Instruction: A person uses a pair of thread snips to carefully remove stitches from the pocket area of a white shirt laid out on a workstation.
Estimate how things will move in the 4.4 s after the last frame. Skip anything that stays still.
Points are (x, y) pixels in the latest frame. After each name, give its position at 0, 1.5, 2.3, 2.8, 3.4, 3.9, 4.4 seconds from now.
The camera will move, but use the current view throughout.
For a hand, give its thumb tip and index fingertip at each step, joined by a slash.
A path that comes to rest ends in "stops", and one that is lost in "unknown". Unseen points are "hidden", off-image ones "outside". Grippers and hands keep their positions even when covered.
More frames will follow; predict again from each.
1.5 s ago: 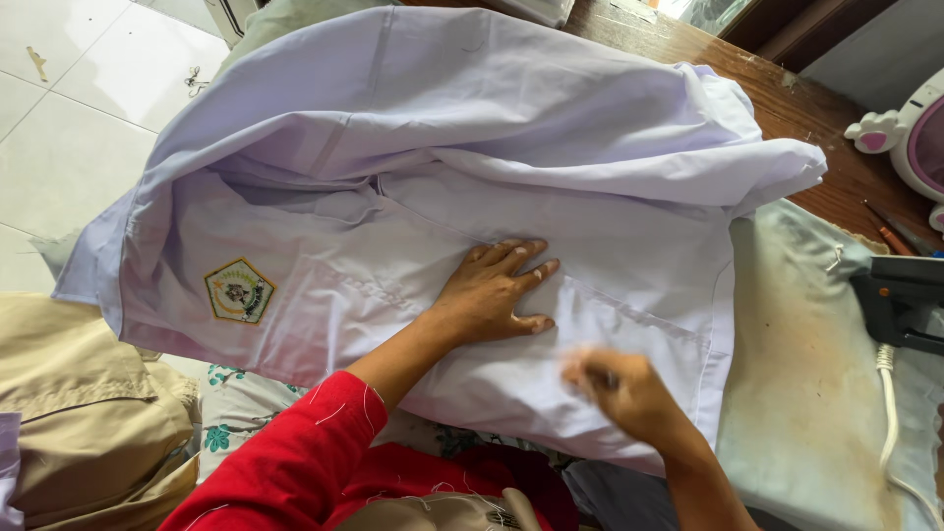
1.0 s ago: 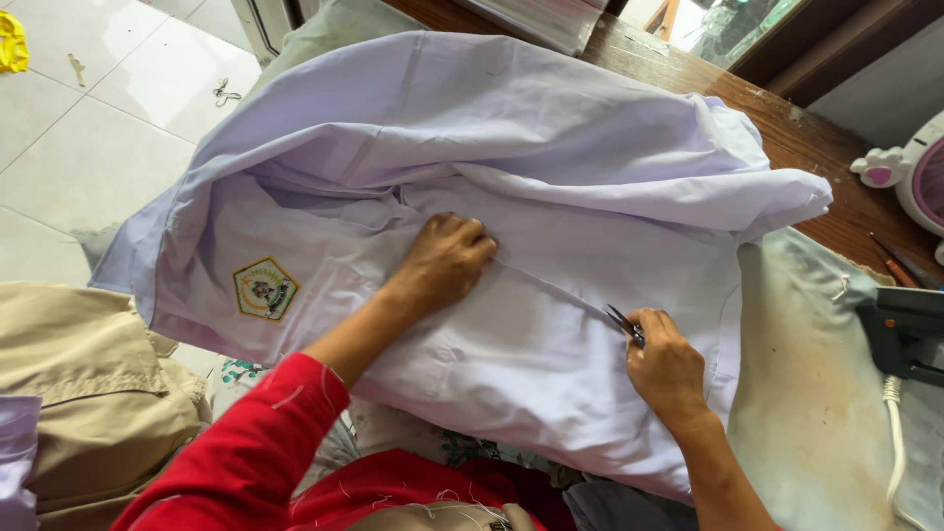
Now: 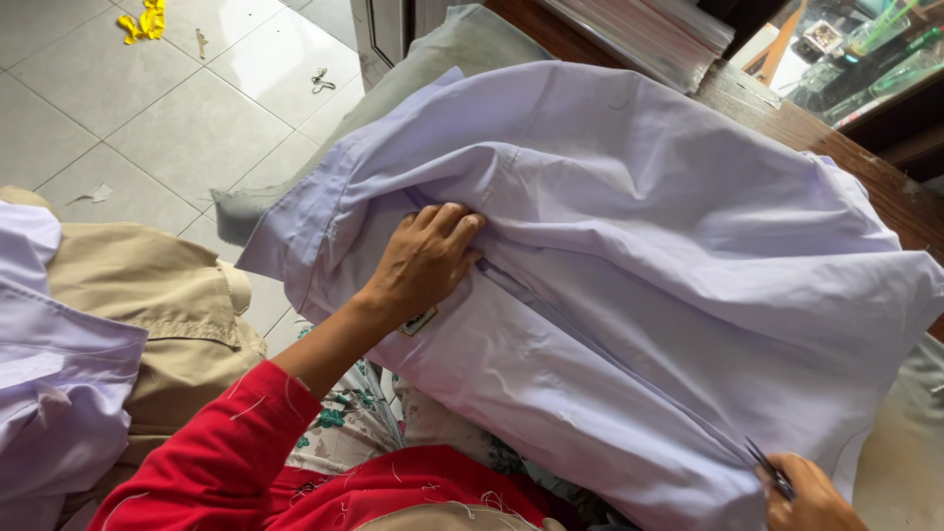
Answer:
white uniform shirt: (597, 295) (628, 291) (634, 300) (624, 297) (607, 291) (607, 291) (593, 285)
black thread snips: (771, 471) hidden hidden hidden hidden (757, 355) (640, 244)
left hand: (479, 261)/(480, 230) (518, 351)/(509, 351) (470, 205)/(419, 167) unknown
right hand: (773, 482)/(769, 471) (883, 499)/(906, 443) (911, 313)/(918, 332) unknown

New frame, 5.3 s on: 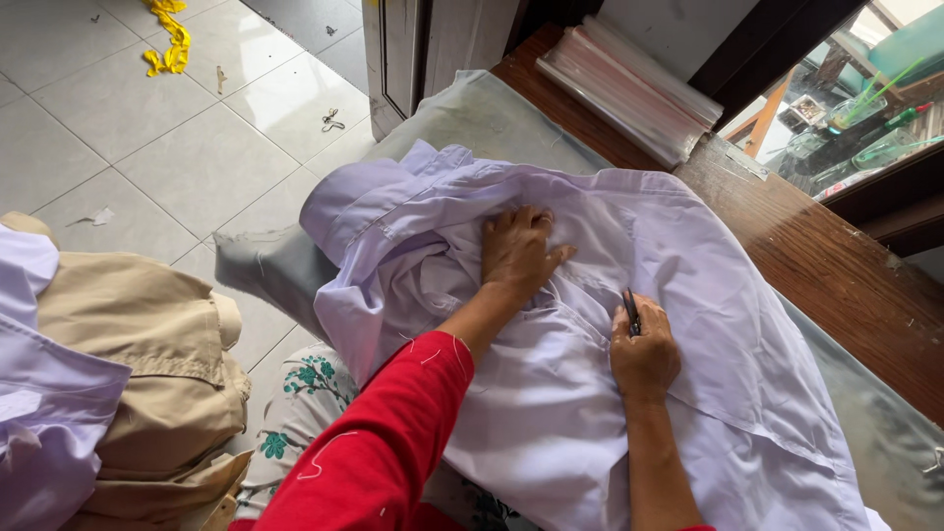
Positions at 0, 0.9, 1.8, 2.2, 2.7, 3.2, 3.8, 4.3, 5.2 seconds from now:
black thread snips: (631, 313) (637, 329) (536, 283) (534, 338) (542, 308) (528, 308) (514, 302) (528, 322) (508, 320)
left hand: (572, 257)/(551, 221) (555, 200)/(554, 219) (496, 279)/(502, 283) (490, 283)/(494, 290) (504, 318)/(501, 305) (491, 336)/(489, 320) (484, 318)/(485, 316) (475, 318)/(474, 314) (470, 317)/(465, 320)
right hand: (624, 317)/(631, 302) (622, 317)/(625, 301) (527, 294)/(527, 273) (497, 345)/(496, 339) (517, 307)/(520, 295) (514, 323)/(509, 329) (514, 320)/(509, 327) (520, 339)/(528, 334) (507, 332)/(515, 324)

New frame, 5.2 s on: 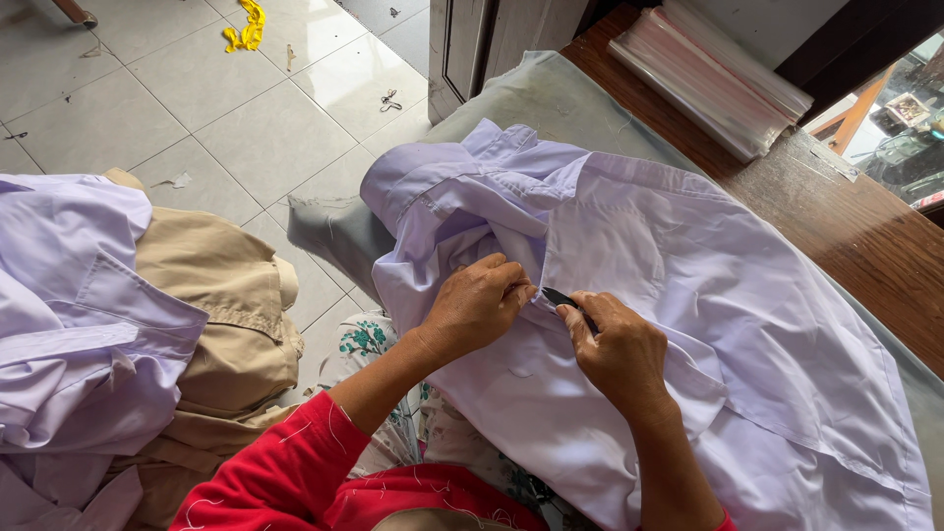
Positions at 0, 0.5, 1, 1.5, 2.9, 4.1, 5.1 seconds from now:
black thread snips: (566, 304) (568, 302) (573, 301) (608, 277) (583, 305) (556, 302) (585, 294)
left hand: (527, 298)/(522, 301) (526, 297)/(522, 301) (525, 311)/(525, 313) (547, 323)/(554, 310) (532, 297)/(531, 304) (533, 301)/(530, 299) (534, 299)/(534, 293)
right hand: (564, 316)/(572, 309) (569, 316)/(576, 308) (569, 311)/(577, 305) (600, 290)/(601, 287) (578, 317)/(583, 307) (566, 319)/(569, 312) (578, 311)/(589, 296)

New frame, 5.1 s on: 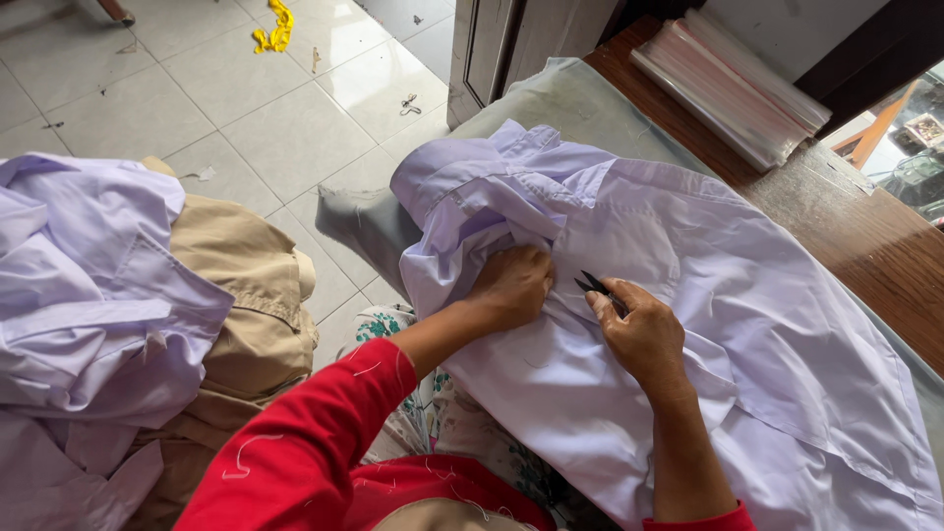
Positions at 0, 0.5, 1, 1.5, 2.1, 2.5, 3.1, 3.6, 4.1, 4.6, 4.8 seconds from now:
black thread snips: (597, 288) (589, 292) (594, 291) (590, 289) (567, 294) (559, 291) (584, 286) (575, 285) (580, 290) stops
left hand: (547, 293)/(546, 287) (534, 281)/(539, 284) (542, 284)/(542, 282) (535, 286)/(536, 288) (539, 294)/(539, 292) (540, 298)/(541, 294) (530, 284)/(530, 277) (499, 263)/(505, 269) (525, 361)/(519, 367) (486, 339)/(482, 342) (477, 318)/(477, 320)
right hand: (590, 303)/(601, 290) (585, 309)/(594, 294) (586, 303)/(594, 293) (584, 306)/(593, 293) (569, 312)/(579, 294) (567, 309)/(573, 298) (581, 297)/(589, 284) stops

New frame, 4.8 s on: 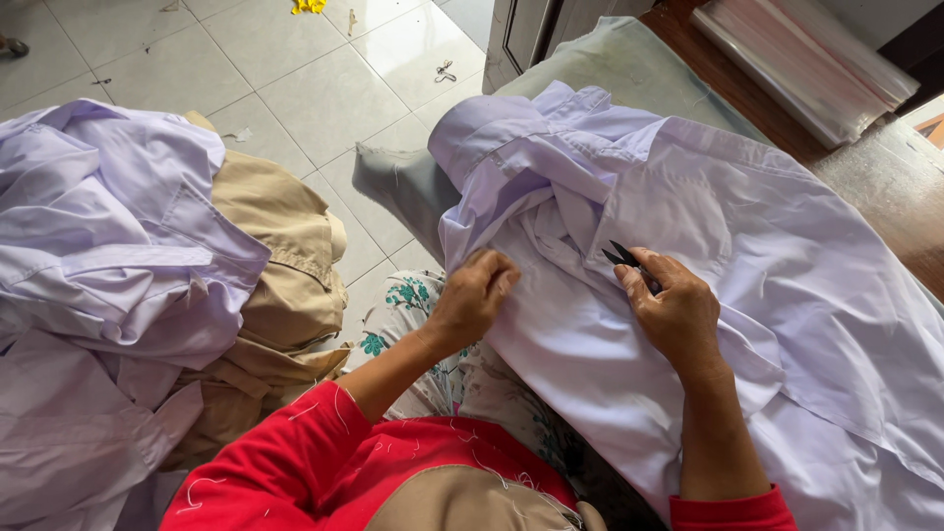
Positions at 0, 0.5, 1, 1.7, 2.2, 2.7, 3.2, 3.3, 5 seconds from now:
white uniform shirt: (696, 307) (696, 307) (696, 307) (696, 307) (713, 318) (659, 313) (681, 307) (691, 298) (640, 330)
black thread snips: (628, 261) (626, 264) (628, 263) (709, 268) outside outside outside outside hidden
left hand: (515, 282)/(515, 284) (524, 272)/(530, 274) (397, 336)/(390, 340) (428, 293)/(438, 278) (616, 156)/(593, 167) (538, 140)/(542, 137) (514, 222)/(529, 210) (500, 257)/(521, 241) (672, 303)/(685, 278)
right hand: (623, 273)/(632, 256) (620, 276)/(632, 261) (625, 277)/(634, 261) (686, 265)/(685, 250) outside outside outside outside (932, 477)/(943, 452)

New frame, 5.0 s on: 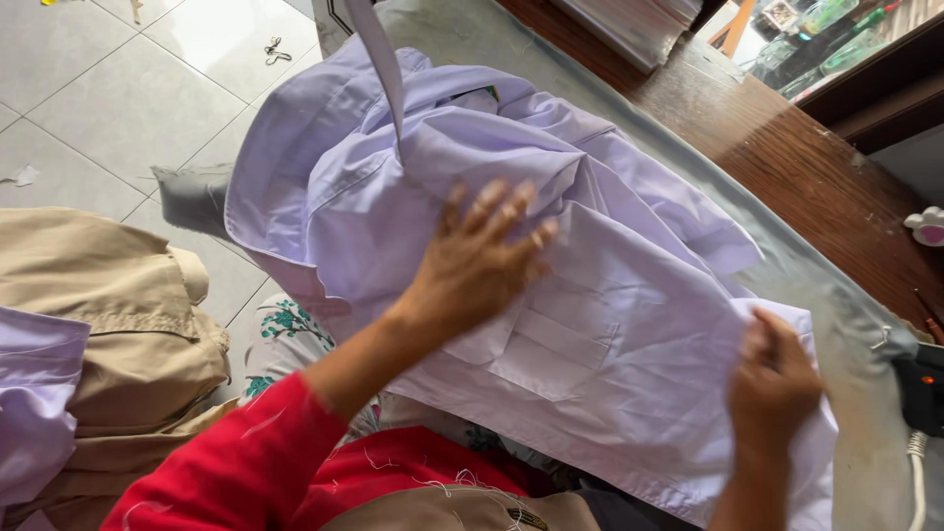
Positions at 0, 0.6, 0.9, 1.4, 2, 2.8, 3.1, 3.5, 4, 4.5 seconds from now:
black thread snips: hidden (720, 320) (724, 321) (718, 317) (779, 317) (698, 473) (754, 423) (711, 313) (771, 400) (630, 387)
left hand: (538, 268)/(544, 240) (558, 251)/(562, 247) (384, 107)/(380, 69) (590, 291)/(590, 288) (622, 313)/(610, 314) (577, 287)/(585, 292) (588, 310)/(589, 318) (578, 327)/(583, 322) (560, 315)/(565, 331) (570, 300)/(565, 310)
right hand: (772, 347)/(776, 325) (715, 316)/(718, 310) (718, 315)/(723, 310) (713, 315)/(718, 310) (753, 301)/(741, 300) (656, 462)/(647, 446) (711, 413)/(703, 397) (693, 324)/(689, 310) (733, 383)/(730, 381) (600, 397)/(586, 372)

